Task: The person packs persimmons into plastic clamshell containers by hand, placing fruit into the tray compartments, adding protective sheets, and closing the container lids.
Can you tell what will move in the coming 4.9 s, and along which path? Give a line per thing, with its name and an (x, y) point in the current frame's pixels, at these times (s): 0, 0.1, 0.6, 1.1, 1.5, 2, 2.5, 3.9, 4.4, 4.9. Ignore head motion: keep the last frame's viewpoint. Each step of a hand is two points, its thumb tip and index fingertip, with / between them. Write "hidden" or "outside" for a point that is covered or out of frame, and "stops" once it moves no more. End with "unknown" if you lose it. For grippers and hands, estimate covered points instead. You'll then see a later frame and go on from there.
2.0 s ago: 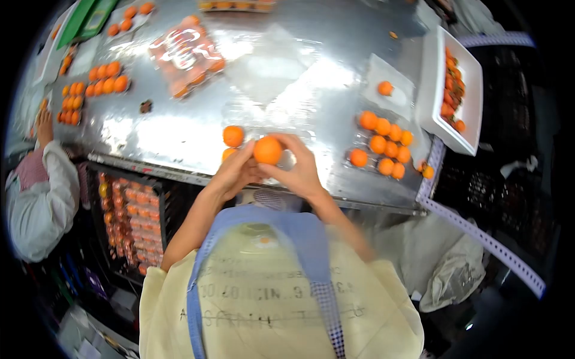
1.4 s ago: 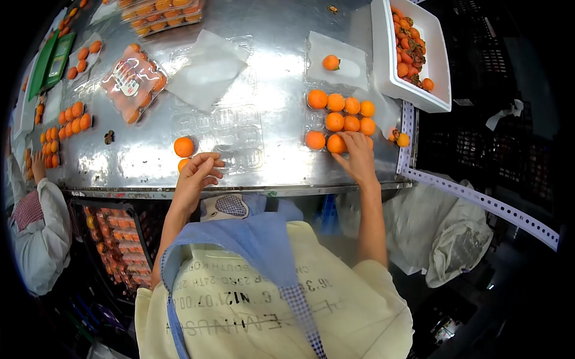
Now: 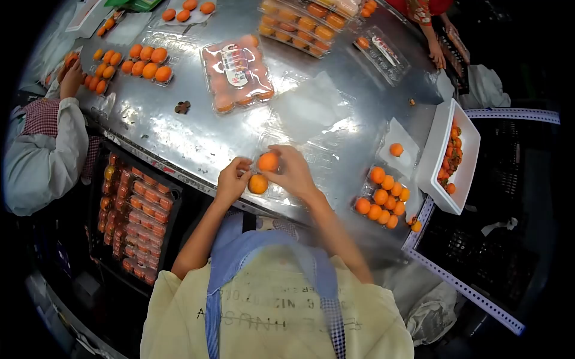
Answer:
orange persimmon: (268, 162) (279, 162) (311, 173) (304, 179) (302, 178) (374, 188) (370, 190) (354, 173) stops
orange persimmon with calyx: (396, 150) (396, 150) (396, 150) (396, 150) (396, 150) (396, 150) (396, 150) (394, 145) (406, 212) (406, 210)
clear clamshell of persimmons: (383, 197) (383, 197) (383, 197) (383, 197) (383, 197) (383, 197) (383, 197) (383, 197) (383, 190) (394, 194)
white protective sheet: (400, 148) (400, 148) (400, 148) (400, 148) (400, 148) (400, 148) (400, 148) (400, 148) (402, 150) (409, 162)
left hand: (249, 173)/(248, 164) (249, 171)/(248, 161) (304, 190)/(307, 164) (304, 194)/(312, 166) (303, 178)/(304, 171) (293, 171)/(294, 166) (289, 172)/(290, 167) (389, 130)/(378, 120) (392, 129)/(385, 125) (394, 137)/(390, 133)
right hand: (267, 171)/(272, 148) (282, 168)/(284, 148) (324, 169)/(308, 158) (313, 174)/(303, 162) (306, 195)/(317, 167) (370, 193)/(384, 185) (367, 196)/(380, 187) (395, 150)/(402, 142) (406, 210)/(414, 208) (412, 213)/(418, 214)

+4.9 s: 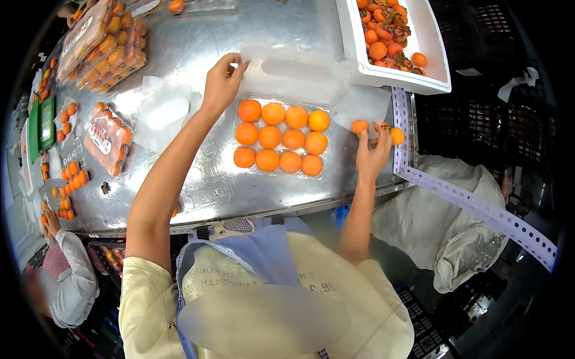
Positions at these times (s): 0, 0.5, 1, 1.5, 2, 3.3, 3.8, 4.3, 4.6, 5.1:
clear clamshell of persimmons: (281, 137) (282, 141) (246, 166) (270, 148) (275, 141) (273, 158) (156, 184) (84, 154) (90, 148) (86, 145)
left hand: (245, 65)/(241, 64) (230, 145)/(242, 132) (253, 187)/(244, 170) (261, 172)/(270, 171) (256, 167)/(264, 170) (252, 142)/(237, 126) (114, 192)/(137, 176) (95, 183)/(100, 175) (101, 180)/(99, 178) (96, 174)/(95, 171)
right hand: (363, 131)/(374, 125) (329, 166)/(328, 162) (277, 166)/(276, 161) (308, 180)/(304, 174) (301, 172)/(299, 170) (321, 178)/(316, 171) (242, 157)/(238, 144) (89, 110)/(94, 112) (92, 108)/(100, 99) (92, 129)/(101, 124)

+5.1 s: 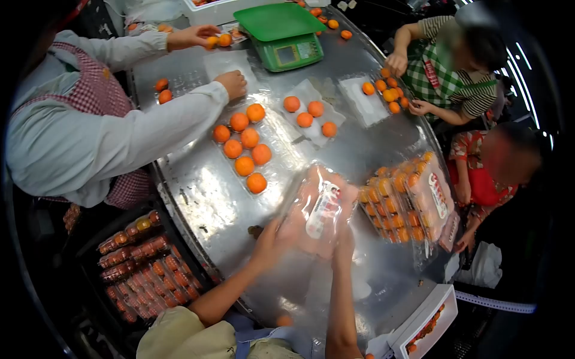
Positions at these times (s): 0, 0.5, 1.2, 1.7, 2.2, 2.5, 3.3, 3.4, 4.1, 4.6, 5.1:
yellow-orange persimmon: (284, 321) (284, 321) (284, 321) (276, 321) (313, 316) (331, 281) (340, 274) (339, 272) (340, 279) stops
empty clear clamshell: (330, 314) (330, 314) (323, 327) (319, 300) (319, 307) (317, 305) (330, 309) (329, 305) (318, 307) (318, 294) (321, 295)
white protective sheet: (352, 278) (352, 278) (344, 318) (324, 282) (332, 286) (337, 285) (349, 282) stops
clear clamshell of persimmons: hidden hidden hidden hidden hidden hidden hidden hidden (178, 295) (173, 277) (174, 278)
left hand: (293, 240)/(282, 218) (283, 245)/(270, 226) (351, 313)/(354, 309) (327, 271)/(316, 267) (334, 274)/(317, 273) (338, 274)/(321, 271) (324, 293)/(325, 275) (305, 307)/(305, 288) (303, 320)/(304, 302) (303, 313)/(305, 298) (304, 312)/(307, 297)
right hand: (344, 225)/(339, 221) (353, 270)/(361, 264) (359, 343)/(365, 340) (279, 334)/(283, 322) (314, 331)/(323, 316) (333, 293)/(344, 283) (343, 289)/(357, 281) (343, 287)/(357, 279) (307, 308)/(317, 299) (178, 277)/(181, 273) (169, 277)/(176, 277)

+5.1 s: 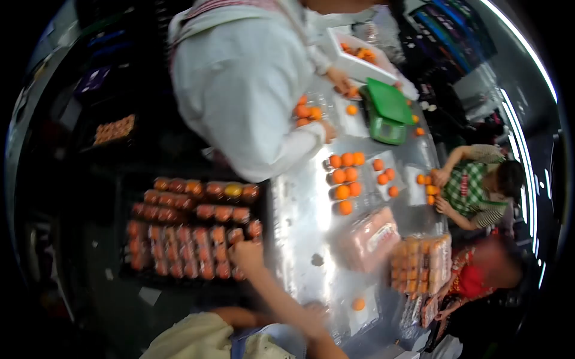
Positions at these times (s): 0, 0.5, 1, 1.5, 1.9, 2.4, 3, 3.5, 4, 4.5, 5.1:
empty clear clamshell: (338, 314) (339, 316) (337, 326) (337, 322) (333, 320) (349, 305) (353, 300) stops
clear clamshell of persimmons: (237, 250) (270, 250) outside outside outside stops
left hand: (319, 324)/(326, 312) (318, 320)/(324, 317) (315, 316)/(329, 314) (314, 312)/(328, 311) (314, 304)/(327, 301) (333, 287)/(343, 284) (348, 282)/(353, 278) (346, 276)/(346, 266) (352, 270)/(349, 269) (357, 271)/(352, 272) (348, 279)/(342, 267)
right hand: (234, 246)/(238, 250) (276, 273)/(284, 275) outside outside (338, 355)/(341, 357) (340, 325)/(347, 322) (346, 300)/(347, 300) (346, 304)/(348, 300) (344, 302)/(347, 299) (345, 296)/(348, 293) (366, 323)/(368, 321)

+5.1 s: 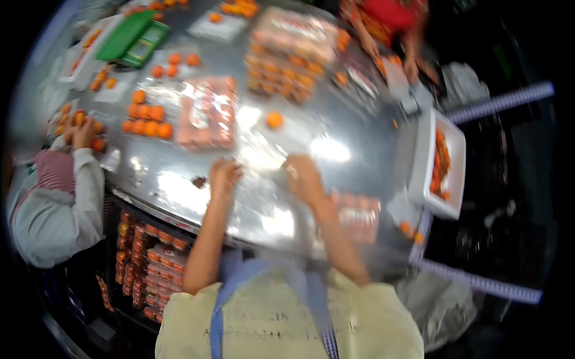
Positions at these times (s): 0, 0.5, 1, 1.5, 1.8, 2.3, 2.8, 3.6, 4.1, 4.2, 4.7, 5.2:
clear clamshell of persimmons: (353, 218) (347, 216) (341, 212) (341, 209) (341, 213) (339, 210) stops
left hand: (231, 162)/(225, 157) (321, 233)/(313, 224) (306, 226)/(301, 219) (310, 222)/(313, 223) (311, 222)/(314, 220) (310, 218)/(310, 220) (309, 222)/(312, 225) (319, 230)/(319, 231) (330, 235)/(327, 235) (330, 235)/(327, 234) stops
right hand: (290, 172)/(288, 168) (367, 228)/(373, 228) (356, 230)/(373, 221) (312, 225)/(301, 212) (309, 234)/(300, 216) (305, 225)/(303, 212) (313, 219)/(312, 210) (342, 247)/(360, 222) (352, 247)/(364, 230) (354, 246)/(363, 231) (366, 243)/(368, 232) (367, 241)/(368, 231)

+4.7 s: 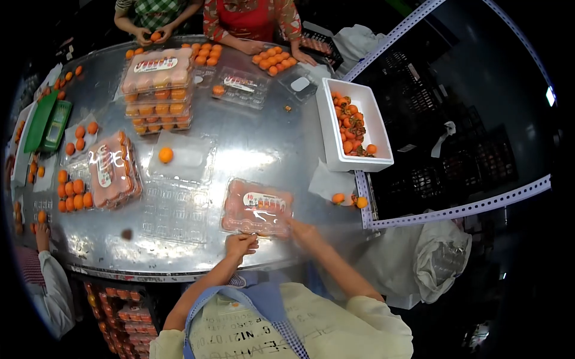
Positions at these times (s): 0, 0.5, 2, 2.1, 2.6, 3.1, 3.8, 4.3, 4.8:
clear clamshell of persimmons: (259, 208) (258, 210) (248, 221) stops
white protective sheet: hidden hidden (243, 213) (243, 204) (238, 162) stops
yellow-orange persimmon: hidden hidden (260, 219) (260, 219) (260, 219) (260, 219) (259, 220) (258, 218) (241, 171)
left hand: (256, 236)/(255, 240) (254, 237)/(254, 240) (220, 188)/(225, 176) (219, 185)/(224, 174) (221, 185)/(223, 175) (220, 187)/(223, 176) (217, 190)/(222, 177) (224, 187)/(219, 182) (216, 190)/(212, 178)
right hand: (294, 231)/(290, 220) (297, 229)/(293, 219) (260, 205)/(260, 197) (261, 196)/(261, 191) (254, 151)/(255, 144) (262, 218)/(265, 205) (263, 228)/(261, 209) (259, 223)/(260, 206) (243, 174)/(250, 161)

